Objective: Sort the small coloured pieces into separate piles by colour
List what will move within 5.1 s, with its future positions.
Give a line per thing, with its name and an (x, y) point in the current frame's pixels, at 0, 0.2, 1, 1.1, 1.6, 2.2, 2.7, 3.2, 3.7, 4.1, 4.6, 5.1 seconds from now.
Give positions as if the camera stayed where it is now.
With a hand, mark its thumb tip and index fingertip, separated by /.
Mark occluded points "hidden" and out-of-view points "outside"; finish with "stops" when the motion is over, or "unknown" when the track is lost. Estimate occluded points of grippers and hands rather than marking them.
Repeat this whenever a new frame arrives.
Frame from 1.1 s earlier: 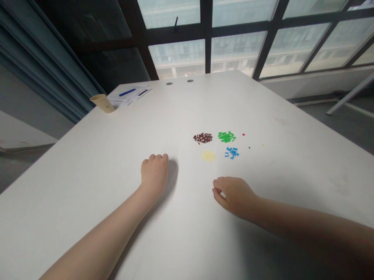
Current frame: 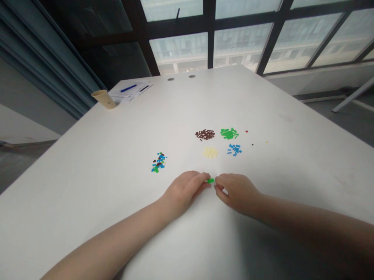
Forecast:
green rectangular piece: (211, 180) (211, 181) (214, 180) (215, 178) (232, 123) (231, 122) (225, 127) (224, 124) hidden hidden hidden hidden
left hand: (205, 187)/(209, 178) (203, 187)/(210, 179) (210, 188)/(202, 184) (209, 189)/(200, 190) (209, 191)/(203, 193) (209, 191)/(203, 192) (210, 191)/(203, 192) (209, 191)/(204, 192) (207, 186)/(202, 188) (165, 155)/(165, 157) (183, 158)/(185, 159) (205, 177)/(203, 174)
right hand: (219, 185)/(223, 191) (219, 185)/(223, 191) (220, 183)/(217, 182) (221, 181)/(217, 179) (234, 124)/(234, 124) (233, 125)/(230, 124) (229, 126)/(227, 127) (227, 124)/(224, 125) (230, 126)/(227, 127) (212, 184)/(212, 188) (211, 202)/(215, 208) (211, 204)/(217, 211)

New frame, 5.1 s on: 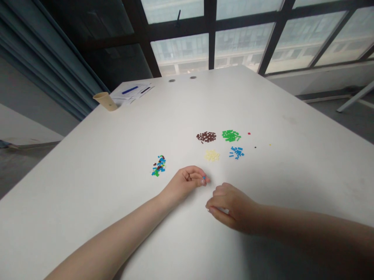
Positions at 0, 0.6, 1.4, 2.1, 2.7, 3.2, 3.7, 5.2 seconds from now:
tiny blue piece: (205, 178) (209, 184) (213, 189) (247, 150) (246, 152) hidden hidden hidden
left hand: (207, 182)/(204, 178) (210, 187)/(208, 186) (210, 190)/(217, 190) (207, 187)/(212, 184) (207, 185)/(211, 185) (186, 168)/(194, 163) (163, 159)/(166, 160) (197, 167)/(201, 168)
right hand: (212, 210)/(219, 217) (217, 191)/(212, 193) (214, 191)/(212, 193) (249, 149)/(250, 151) (254, 152)/(253, 158) (246, 157)/(244, 160) (229, 219)/(230, 224) (226, 219)/(229, 224)

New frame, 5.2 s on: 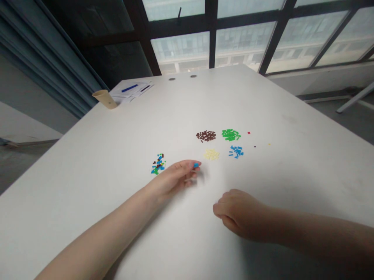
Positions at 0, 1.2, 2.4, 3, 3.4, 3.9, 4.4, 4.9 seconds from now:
blue flat piece: (196, 166) (214, 190) hidden hidden hidden hidden hidden hidden
left hand: (196, 165)/(200, 166) (213, 188)/(217, 194) (208, 184)/(212, 187) (154, 155)/(155, 157) (159, 154)/(159, 154) (201, 188)/(204, 194) (209, 186)/(210, 183) (210, 188)/(208, 186)
right hand: (225, 218)/(227, 223) (220, 195)/(217, 192) (239, 166)/(242, 171) (234, 205)/(238, 208) (233, 205)/(237, 208) (231, 203)/(235, 206) stops

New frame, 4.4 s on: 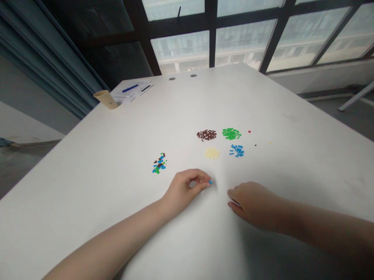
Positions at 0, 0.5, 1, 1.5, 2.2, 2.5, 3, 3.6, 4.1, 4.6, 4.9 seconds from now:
small blue piece: (210, 183) (211, 184) (214, 189) (224, 171) hidden hidden hidden hidden hidden hidden hidden
left hand: (210, 184)/(210, 182) (211, 186)/(209, 185) (214, 192)/(212, 192) (214, 191)/(210, 188) (203, 176)/(204, 178) (160, 150)/(162, 150) (166, 152)/(168, 151) (204, 183)/(206, 183) (207, 180)/(206, 179) (209, 182)/(207, 181) (212, 185)/(210, 185)
right hand: (232, 202)/(236, 205) (230, 202)/(237, 204) (221, 193)/(217, 190) (230, 171)/(227, 172) (245, 159)/(253, 164) (236, 190)/(243, 194) (234, 189)/(242, 194) (232, 187)/(242, 193) (232, 188)/(242, 194) (225, 186)/(228, 186) (221, 187)/(217, 184)

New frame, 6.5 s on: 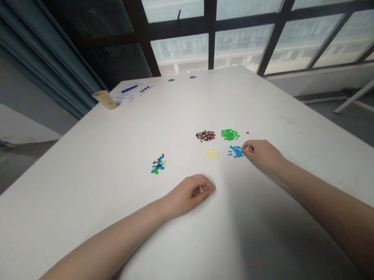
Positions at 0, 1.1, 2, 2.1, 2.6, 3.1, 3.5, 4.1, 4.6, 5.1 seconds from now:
small green piece: (242, 150) (240, 134) hidden hidden hidden hidden hidden hidden hidden hidden
blue flat piece: hidden hidden hidden hidden hidden (207, 179) (212, 188) (233, 156) (241, 149) hidden
left hand: (209, 192)/(213, 196) (208, 192)/(212, 194) (156, 155)/(159, 154) (159, 157)/(158, 157) (171, 157)/(171, 158) (206, 180)/(207, 179) (209, 186)/(212, 188) (214, 188)/(221, 197) (217, 197)/(220, 200) (214, 196)/(218, 200)
right hand: (245, 150)/(244, 152) (242, 133)/(241, 134) (219, 233)/(218, 237) (217, 234)/(217, 237) (220, 234)/(221, 238) (221, 234)/(222, 240) (223, 200)/(218, 191) (236, 161)/(232, 158) (243, 150)/(239, 148) (248, 149)/(244, 151)

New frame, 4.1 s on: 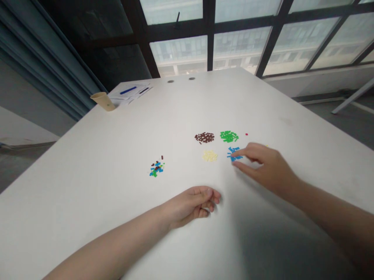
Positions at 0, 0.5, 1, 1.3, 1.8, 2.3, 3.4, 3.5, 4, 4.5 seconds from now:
blue flat piece: (233, 159) (240, 151) hidden hidden hidden hidden hidden hidden hidden hidden
thin brown piece: hidden hidden hidden hidden hidden hidden (205, 179) (207, 182) (211, 183) (212, 130)
left hand: (213, 191)/(220, 200) (216, 200)/(219, 203) (213, 199)/(218, 203) (161, 157)/(164, 158) (161, 158)/(163, 160) (162, 159)/(164, 162) (205, 181)/(200, 184) (207, 184)/(203, 187) (209, 186)/(208, 185) (205, 185)/(209, 188)
right hand: (235, 164)/(232, 160) (242, 152)/(238, 150) (247, 150)/(243, 153) (230, 188)/(232, 193) (227, 197)/(233, 202) (227, 197)/(234, 202) (222, 190)/(220, 190) (222, 189)/(216, 184) (219, 182)/(214, 184) (215, 130)/(214, 131)

